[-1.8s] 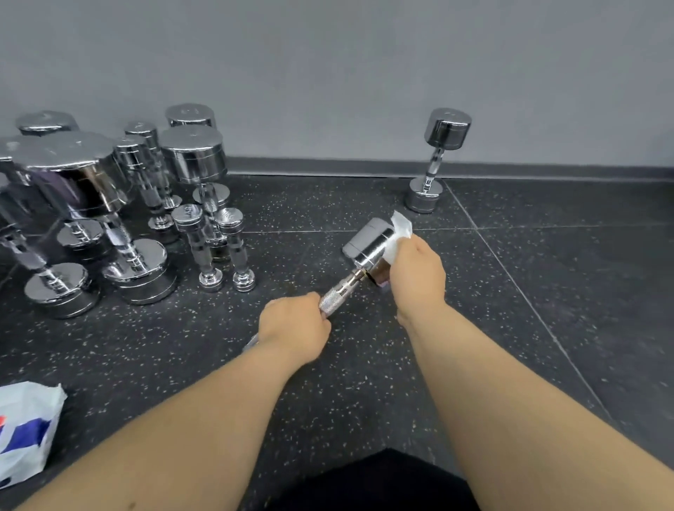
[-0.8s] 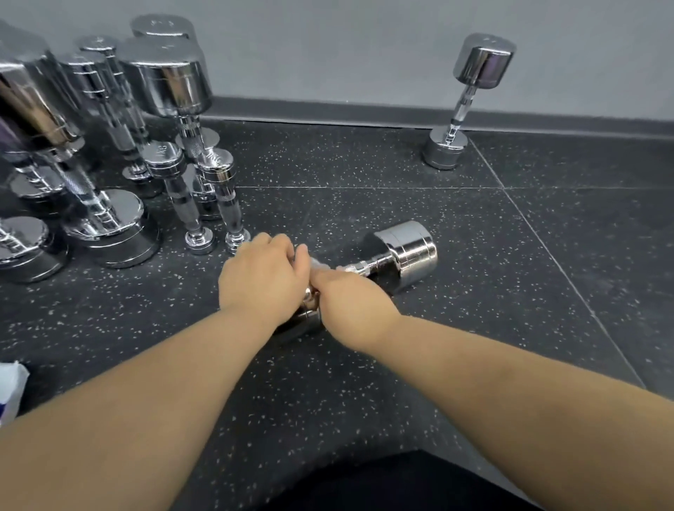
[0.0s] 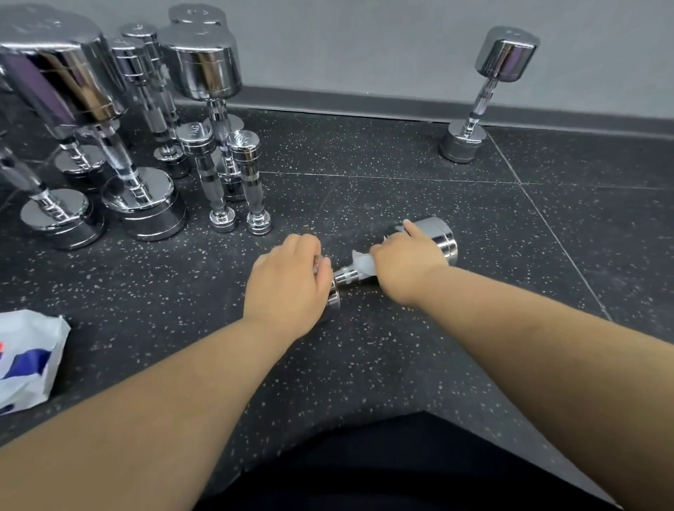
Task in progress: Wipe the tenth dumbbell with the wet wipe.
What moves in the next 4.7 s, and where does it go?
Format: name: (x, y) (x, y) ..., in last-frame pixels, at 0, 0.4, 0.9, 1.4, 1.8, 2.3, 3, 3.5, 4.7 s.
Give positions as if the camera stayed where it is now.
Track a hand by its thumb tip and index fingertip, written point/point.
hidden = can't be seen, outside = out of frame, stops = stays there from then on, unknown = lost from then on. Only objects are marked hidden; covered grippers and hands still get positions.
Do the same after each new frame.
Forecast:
chrome dumbbell: (363, 268) (358, 258) (346, 230) (378, 297) (405, 333) (393, 323) (389, 329) (370, 276) (371, 275)
white wet wipe: (364, 263) (349, 255) (321, 243) (368, 302) (403, 342) (405, 311) (384, 328) (349, 297) hidden
left hand: (319, 252)/(314, 261) (302, 218)/(291, 238) (286, 197)/(279, 226) (329, 356)/(319, 261) (351, 401)/(346, 292) (352, 378)/(333, 282) (363, 387)/(338, 293) (322, 254)/(307, 259) (319, 338)/(283, 264)
right hand: (392, 266)/(380, 259) (381, 263)/(364, 244) (337, 244)/(318, 240) (397, 286)/(379, 281) (420, 292)/(408, 295) (401, 308)/(375, 302) (361, 308)/(363, 316) (362, 285)/(345, 264) (337, 290)/(334, 290)

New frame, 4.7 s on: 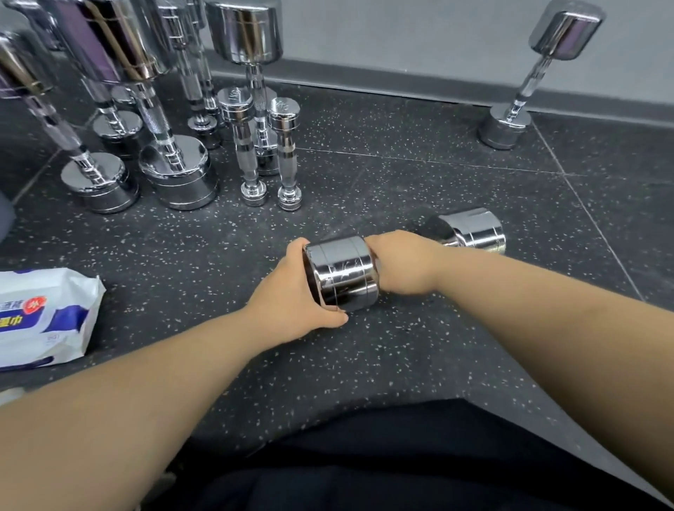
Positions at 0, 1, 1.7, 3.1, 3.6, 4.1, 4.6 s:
chrome dumbbell: (405, 256) (627, 170) (443, 214) (256, 316) (275, 291) (259, 310) (264, 307)
white wet wipe: hidden hidden hidden (367, 133) (133, 184) (295, 176) (363, 208)
left hand: (349, 316)/(315, 239) (659, 85)/(657, 107) (400, 178)/(428, 194) (179, 165)/(276, 202) (224, 235)/(235, 243) (214, 190)/(274, 213) (215, 191)/(273, 210)
right hand: (368, 270)/(365, 270) outside/(630, 104) (423, 188)/(437, 216) (301, 156)/(295, 119) (8, 300)/(71, 224) (309, 157)/(308, 128) (340, 189)/(340, 169)

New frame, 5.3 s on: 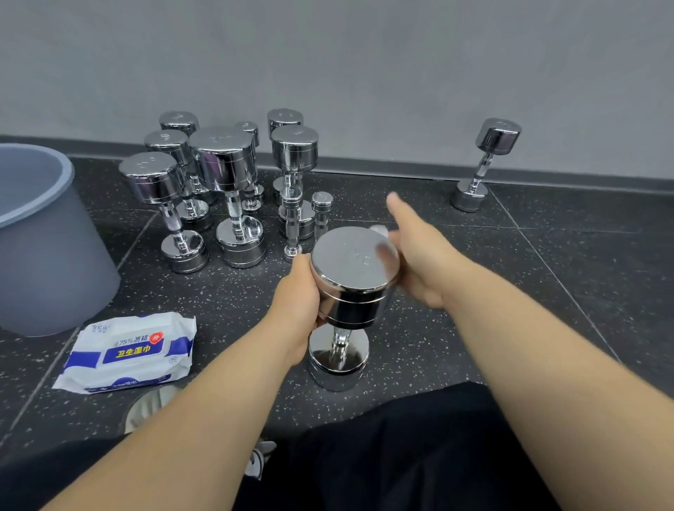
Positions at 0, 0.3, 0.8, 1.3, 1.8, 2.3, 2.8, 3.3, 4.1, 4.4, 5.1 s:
white wet wipe: (380, 231) (409, 259) (403, 276) (334, 313) (370, 304) (309, 293) (303, 282) (307, 249) (326, 228) (342, 223) hidden
left hand: (311, 261)/(339, 266) (314, 259)/(338, 263) (315, 253)/(338, 260) (306, 262)/(336, 281) (359, 318)/(353, 306) (313, 283)/(313, 270) (301, 277)/(314, 259) (304, 259)/(328, 260) (327, 221)/(341, 241) (340, 226)/(348, 238) (318, 229)/(341, 240)
right hand: (391, 195)/(361, 236) (403, 260)/(387, 245) (384, 264)/(391, 257) (347, 318)/(346, 315) (363, 310)/(366, 304) (390, 308)/(389, 298) (398, 246)/(386, 252) (372, 227)/(360, 243) (388, 217)/(361, 234) (388, 204)/(363, 224) (369, 278)/(354, 271)

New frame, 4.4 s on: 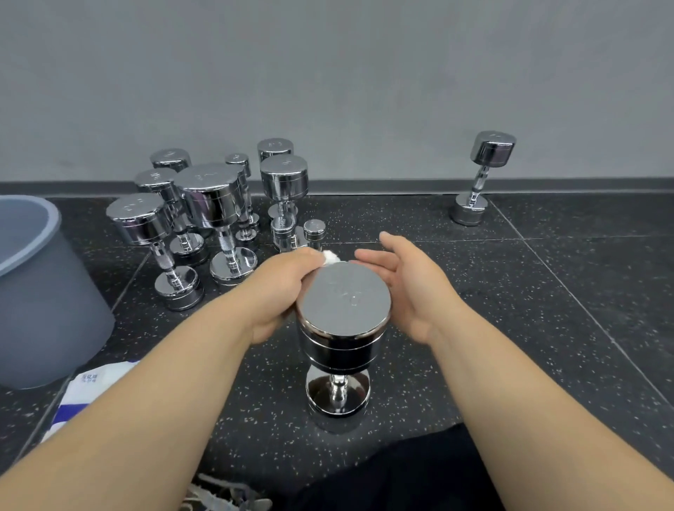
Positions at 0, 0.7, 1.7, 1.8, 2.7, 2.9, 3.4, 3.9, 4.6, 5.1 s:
chrome dumbbell: (341, 346) (343, 351) (336, 353) (331, 356) (330, 355) (327, 356) (335, 340) stops
white wet wipe: (329, 258) hidden (331, 265) (324, 276) (341, 310) (334, 297) (402, 292) (396, 287) (413, 303) (394, 327)
left hand: (328, 261)/(336, 273) (303, 268)/(328, 277) (298, 265)/(329, 290) (291, 267)/(327, 295) (296, 270)/(330, 290) (296, 269)/(332, 291) (301, 269)/(331, 287) (302, 269)/(330, 288) (305, 267)/(327, 282) (306, 265)/(325, 282)
right hand: (376, 235)/(353, 256) (363, 313)/(347, 305) (341, 262)/(325, 262) (334, 297)/(315, 277) (345, 302)/(328, 312) (351, 276)/(332, 297) (345, 245)/(359, 252) (326, 305)/(343, 276) (360, 265)/(352, 276) (354, 269)/(344, 290)

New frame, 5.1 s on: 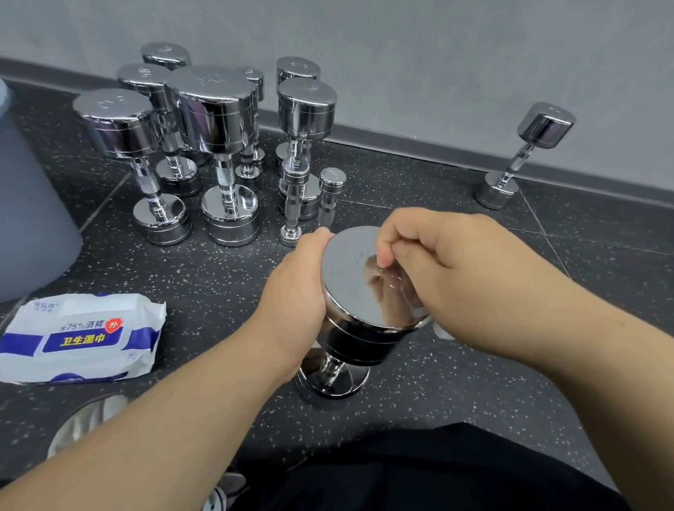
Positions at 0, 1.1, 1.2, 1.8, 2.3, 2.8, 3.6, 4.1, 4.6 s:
chrome dumbbell: (358, 321) (356, 327) (351, 328) (359, 330) (358, 332) (358, 338) (349, 340) (349, 344) (363, 370)
white wet wipe: (442, 329) (348, 281) (383, 240) (384, 279) (403, 295) (361, 283) (308, 268) (309, 267) (377, 366)
left hand: (330, 223)/(349, 249) (327, 225)/(349, 259) (327, 227)/(352, 259) (331, 232)/(365, 267) (330, 232)/(366, 258) (333, 236)/(364, 261) (305, 268)/(330, 266) (323, 277)/(353, 288) (347, 372)/(377, 384)
right hand: (399, 242)/(383, 267) (356, 299)/(327, 265) (385, 276)/(358, 248) (369, 304)/(344, 260) (404, 300)/(373, 255) (434, 209)/(379, 248) (411, 229)/(392, 233) (417, 261)/(395, 251) (370, 383)/(360, 381)

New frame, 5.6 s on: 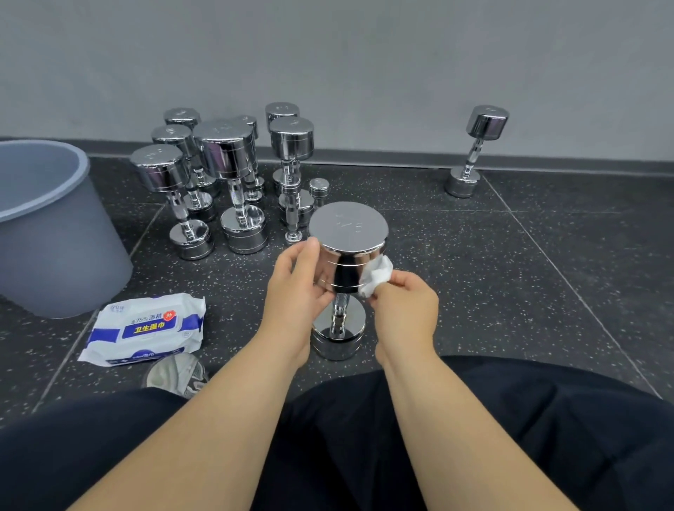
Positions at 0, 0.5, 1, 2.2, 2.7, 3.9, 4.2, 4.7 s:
chrome dumbbell: (343, 283) (342, 278) (344, 264) (372, 183) (369, 177) (374, 161) (377, 159) (354, 156)
white wet wipe: (375, 275) (383, 269) hidden hidden (389, 179) hidden hidden (368, 141)
left hand: (314, 241)/(318, 241) (340, 218)/(347, 228) (351, 221)/(352, 223) (366, 160)/(371, 154) (369, 126)/(373, 137) (379, 146)/(374, 155) (388, 135)/(388, 144) (348, 104)/(355, 99)
right hand: (369, 295)/(369, 278) (353, 211)/(345, 234) (363, 221)/(346, 240) (383, 149)/(373, 159) (370, 153)/(370, 169) (386, 145)/(373, 148) (386, 141)/(384, 151) (353, 106)/(358, 126)

